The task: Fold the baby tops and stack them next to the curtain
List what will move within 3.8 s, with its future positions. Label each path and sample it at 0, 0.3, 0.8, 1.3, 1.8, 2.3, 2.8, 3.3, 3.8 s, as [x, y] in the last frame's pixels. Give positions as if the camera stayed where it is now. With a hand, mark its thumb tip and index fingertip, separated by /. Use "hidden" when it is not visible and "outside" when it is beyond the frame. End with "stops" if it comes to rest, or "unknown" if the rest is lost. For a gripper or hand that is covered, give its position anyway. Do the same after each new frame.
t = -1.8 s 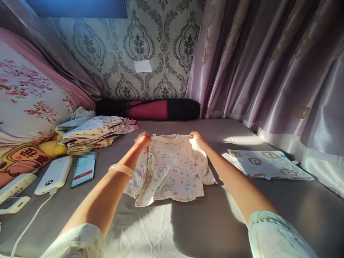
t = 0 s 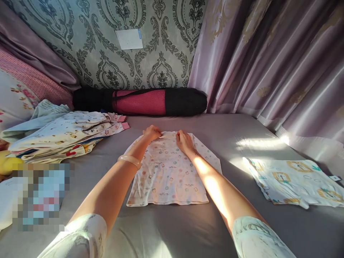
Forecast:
left hand: [161, 135]/[160, 134] [159, 129]/[158, 128] [163, 135]/[161, 133] [164, 137]/[161, 135] [190, 143]/[193, 141] [192, 143]/[193, 138] stops
right hand: [178, 135]/[177, 136] [178, 135]/[176, 135] [173, 137]/[174, 133] [210, 177]/[208, 173] [218, 168]/[219, 170] [235, 141]/[239, 145] [238, 146]/[236, 144] [195, 144]/[194, 138] [217, 146]/[218, 140]

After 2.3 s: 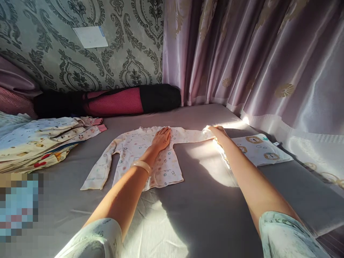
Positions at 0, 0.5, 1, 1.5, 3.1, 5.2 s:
left hand: [170, 134]/[171, 130] [172, 135]/[171, 129] [170, 136]/[170, 129] [172, 135]/[170, 129] [101, 162]/[98, 163] [69, 146]/[71, 145]
right hand: [206, 127]/[209, 129] [209, 131]/[209, 129] [172, 135]/[172, 129] [192, 134]/[194, 129] [132, 142]/[135, 135] [120, 141]/[123, 135]

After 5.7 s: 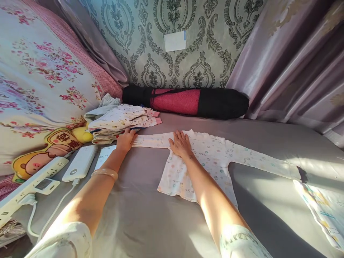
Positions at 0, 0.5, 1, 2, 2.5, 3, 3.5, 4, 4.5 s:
left hand: [136, 134]/[135, 134] [154, 136]/[154, 133] [158, 140]/[157, 135] [151, 143]/[154, 139] [153, 143]/[156, 139] [154, 143]/[156, 139] [155, 143]/[155, 139] [154, 144]/[155, 139] [158, 154]/[155, 155]
right hand: [170, 139]/[174, 132] [171, 138]/[174, 132] [172, 139]/[174, 132] [185, 134]/[184, 129] [185, 136]/[187, 130] [204, 141]/[207, 134] [215, 143]/[218, 135] [254, 155]/[258, 151] [236, 183]/[236, 188]

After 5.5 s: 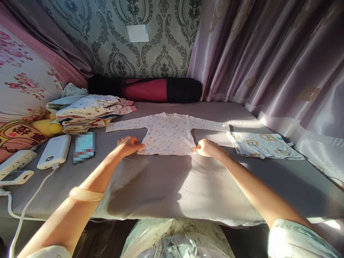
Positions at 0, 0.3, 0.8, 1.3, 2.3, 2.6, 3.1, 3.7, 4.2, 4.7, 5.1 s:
left hand: [143, 144]/[138, 146] [162, 134]/[167, 130] [162, 136]/[161, 130] [173, 138]/[176, 135] [194, 152]/[199, 151] [186, 142]/[191, 143] [171, 134]/[164, 129] [172, 133]/[166, 128] [176, 136]/[166, 128] [177, 136]/[170, 131] [180, 127]/[179, 124]
right hand: [194, 149]/[199, 153] [172, 133]/[171, 130] [169, 144]/[168, 135] [185, 143]/[182, 149] [195, 127]/[193, 129] [193, 127]/[188, 126] [176, 130]/[181, 125] [172, 120]/[174, 116] [171, 118]/[173, 114] [208, 119]/[206, 119] [224, 123]/[221, 123]

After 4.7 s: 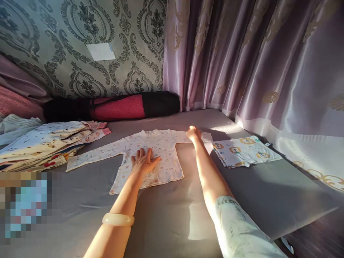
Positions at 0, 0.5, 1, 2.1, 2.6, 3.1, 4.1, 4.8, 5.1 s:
left hand: [158, 158]/[151, 151] [161, 145]/[160, 142] [173, 140]/[170, 133] unknown
right hand: [189, 132]/[187, 131] [205, 132]/[203, 132] [200, 134]/[200, 132] [172, 115]/[175, 115] [161, 123]/[165, 122] [162, 122]/[157, 126] [165, 133]/[165, 129] [160, 139]/[163, 132] [155, 137]/[157, 131]

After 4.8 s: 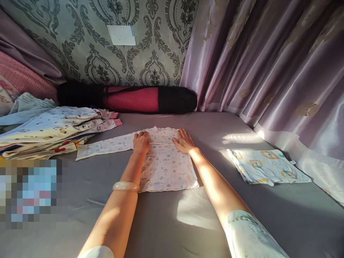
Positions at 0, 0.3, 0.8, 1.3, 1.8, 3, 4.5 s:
left hand: [145, 141]/[149, 134] [149, 138]/[151, 130] [155, 138]/[150, 133] [156, 136]/[150, 131] [157, 138]/[151, 134] [126, 133]/[124, 131] [87, 143]/[84, 144]
right hand: [174, 138]/[176, 131] [168, 135]/[170, 129] [159, 140]/[157, 133] [163, 137]/[163, 129] [166, 137]/[168, 130] [164, 134]/[166, 127] [135, 140]/[138, 132]

